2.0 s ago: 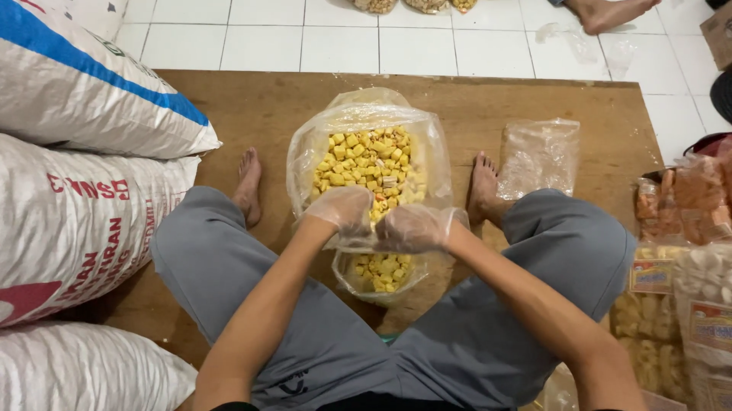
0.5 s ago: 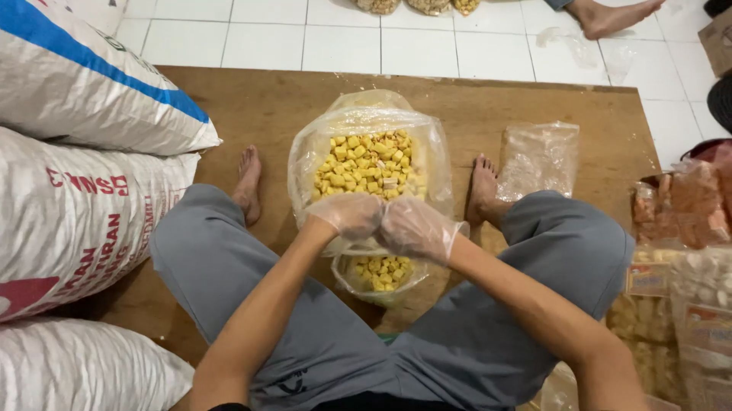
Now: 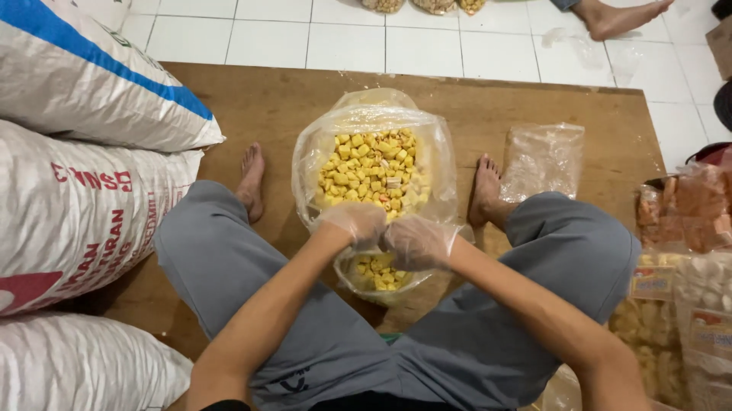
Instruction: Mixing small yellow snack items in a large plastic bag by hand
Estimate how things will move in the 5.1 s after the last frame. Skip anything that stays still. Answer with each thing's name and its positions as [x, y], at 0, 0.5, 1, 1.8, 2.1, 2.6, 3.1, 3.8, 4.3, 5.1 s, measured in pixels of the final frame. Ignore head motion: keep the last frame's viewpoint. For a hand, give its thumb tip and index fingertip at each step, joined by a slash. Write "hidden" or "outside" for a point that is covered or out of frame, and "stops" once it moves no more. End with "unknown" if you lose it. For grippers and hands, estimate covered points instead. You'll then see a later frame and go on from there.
handful of yellow snack pieces: [383, 240] [378, 198] [374, 191] [392, 178] [389, 203] [377, 195] [374, 185] [391, 188] [397, 240] [383, 195]
left hand: [376, 244]/[374, 244] [358, 204]/[361, 203] [367, 191]/[362, 194] [379, 193]/[374, 195] [371, 238]/[364, 240] [367, 190]/[366, 191] [368, 184]/[364, 187] [381, 192]/[382, 192] [392, 254]/[381, 250] [361, 205]/[361, 207]
right hand: [394, 262]/[397, 256] [392, 212]/[387, 205] [373, 202]/[373, 182] [387, 193]/[383, 187] [393, 246]/[395, 246] [368, 201]/[371, 190] [366, 195]/[377, 197] [390, 204]/[389, 195] [399, 266]/[406, 262] [393, 197]/[398, 189]

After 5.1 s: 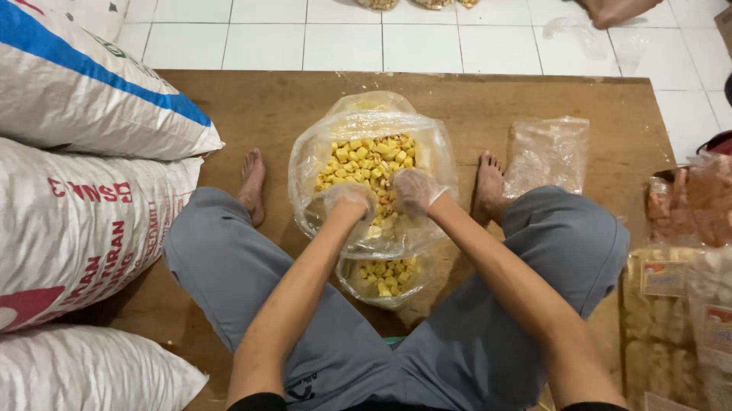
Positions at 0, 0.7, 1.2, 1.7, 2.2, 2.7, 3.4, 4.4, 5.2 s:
handful of yellow snack pieces: [383, 199] [390, 196] [388, 192] [393, 241] [380, 200] [378, 201] [397, 243] [374, 205] [398, 223]
left hand: [361, 210]/[361, 211] [387, 204]/[382, 203] [379, 201]/[372, 209] [379, 258]/[374, 254] [374, 216]/[366, 217] [374, 213]/[368, 213] [389, 254]/[377, 246] [368, 209]/[359, 211] [388, 241]/[384, 235]
right hand: [394, 200]/[398, 191] [392, 203]/[395, 199] [393, 210]/[393, 208] [400, 265]/[405, 262] [390, 213]/[393, 218] [374, 216]/[383, 206] [397, 263]/[399, 257] [371, 219]/[379, 218] [399, 235]/[404, 239]

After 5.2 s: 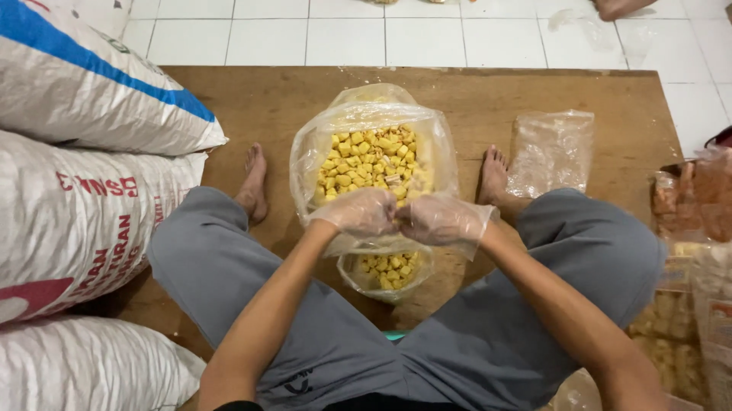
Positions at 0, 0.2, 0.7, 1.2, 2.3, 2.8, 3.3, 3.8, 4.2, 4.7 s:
handful of yellow snack pieces: [398, 215] [402, 239] [394, 234] [383, 185] [386, 187] [382, 173] [391, 238] [390, 252] [373, 191] [373, 188]
left hand: [389, 234]/[385, 228] [398, 256]/[391, 251] [387, 250]/[381, 243] [381, 194]/[372, 195] [385, 190]/[384, 191] [374, 177]/[378, 168] [383, 238]/[380, 237] [383, 241]/[379, 244] [351, 190]/[348, 192] [359, 183]/[359, 182]
right hand: [399, 227]/[405, 231] [397, 261]/[410, 259] [396, 252]/[406, 246] [387, 203]/[391, 199] [367, 189]/[367, 185] [389, 181]/[383, 180] [391, 237]/[394, 229] [388, 267]/[389, 249] [388, 210]/[387, 192] [378, 197]/[385, 188]

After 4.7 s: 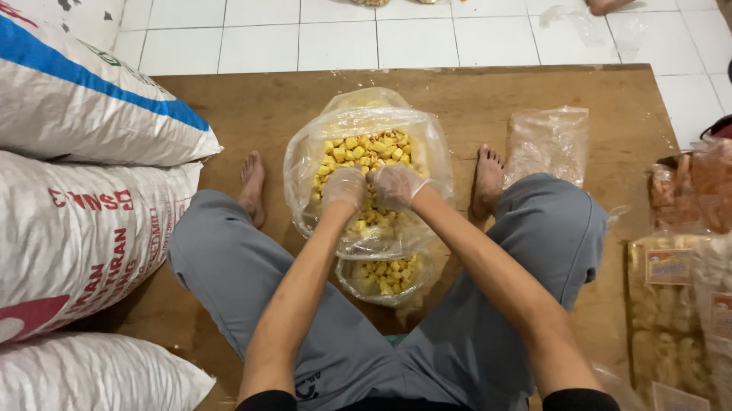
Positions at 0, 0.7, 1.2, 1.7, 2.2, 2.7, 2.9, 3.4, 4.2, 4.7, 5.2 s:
handful of yellow snack pieces: [369, 192] [374, 164] [386, 228] [374, 203] [369, 192] [368, 164] [377, 180] [392, 244] [378, 168] [382, 170] [378, 175]
left hand: [355, 187]/[355, 187] [374, 175]/[369, 163] [380, 246]/[368, 248] [362, 214]/[351, 210] [363, 194]/[361, 198] [372, 175]/[364, 182] [384, 189]/[369, 188] [382, 277]/[380, 259] [368, 160]/[360, 156] [367, 172]/[363, 167] [371, 183]/[373, 169]
right hand: [375, 200]/[381, 191] [378, 175]/[375, 158] [387, 237]/[382, 231] [392, 234]/[401, 229] [369, 206]/[366, 191] [364, 182]/[361, 161] [373, 195]/[364, 180] [399, 259]/[397, 253] [381, 165]/[373, 142] [401, 160]/[396, 148] [384, 186]/[383, 180]

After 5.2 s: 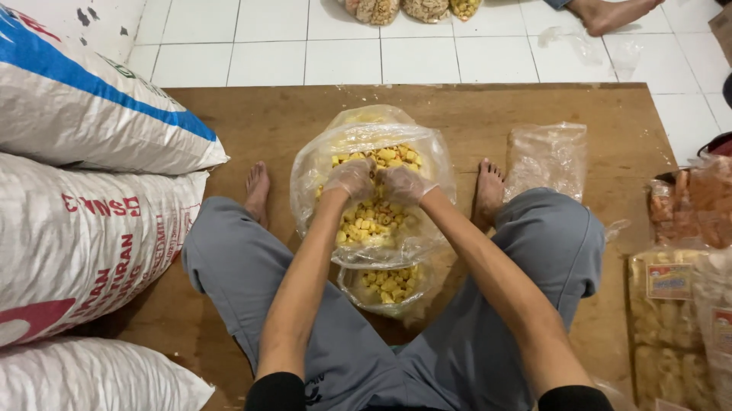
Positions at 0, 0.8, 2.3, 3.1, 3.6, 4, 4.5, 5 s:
handful of yellow snack pieces: [379, 184] [377, 185] [375, 207] [391, 247] [385, 217] [376, 201] [373, 187] [389, 237]
left hand: [372, 191]/[374, 178] [372, 189]/[364, 187] [367, 215]/[370, 214] [385, 266]/[374, 269] [369, 244]/[363, 240] [356, 206]/[355, 203] [364, 195]/[360, 197] [380, 261]/[378, 245]
right hand: [385, 195]/[384, 189] [378, 199]/[371, 187] [367, 223]/[375, 212] [389, 276]/[398, 263] [392, 242]/[394, 231] [388, 209]/[391, 204] [371, 206]/[373, 190] [396, 256]/[397, 249]

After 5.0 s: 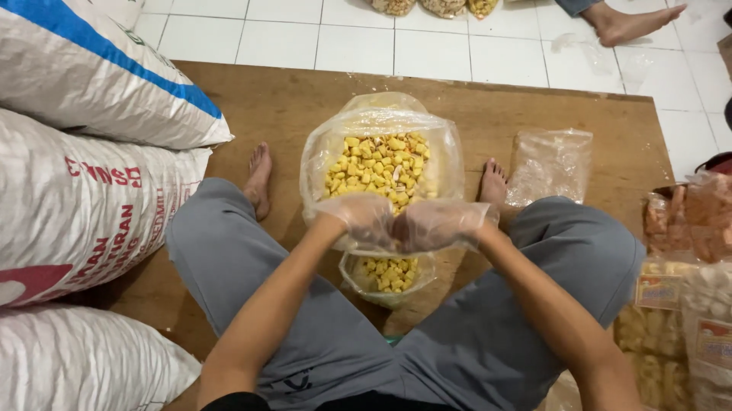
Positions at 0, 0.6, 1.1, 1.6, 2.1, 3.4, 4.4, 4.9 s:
handful of yellow snack pieces: [397, 227] [391, 198] [393, 193] [397, 220] [386, 205] [382, 240] [374, 197] [387, 166]
left hand: [386, 251]/[383, 235] [373, 210]/[372, 203] [381, 206]/[382, 198] [383, 228]/[379, 225] [366, 217]/[369, 213] [381, 237]/[374, 239] [362, 199]/[362, 199] [388, 180]/[383, 174]
right hand: [404, 246]/[404, 239] [403, 213]/[409, 206] [385, 196]/[392, 199] [404, 241]/[398, 241] [394, 224]/[401, 213] [394, 277]/[391, 259] [381, 195]/[384, 190] [380, 182]/[382, 166]

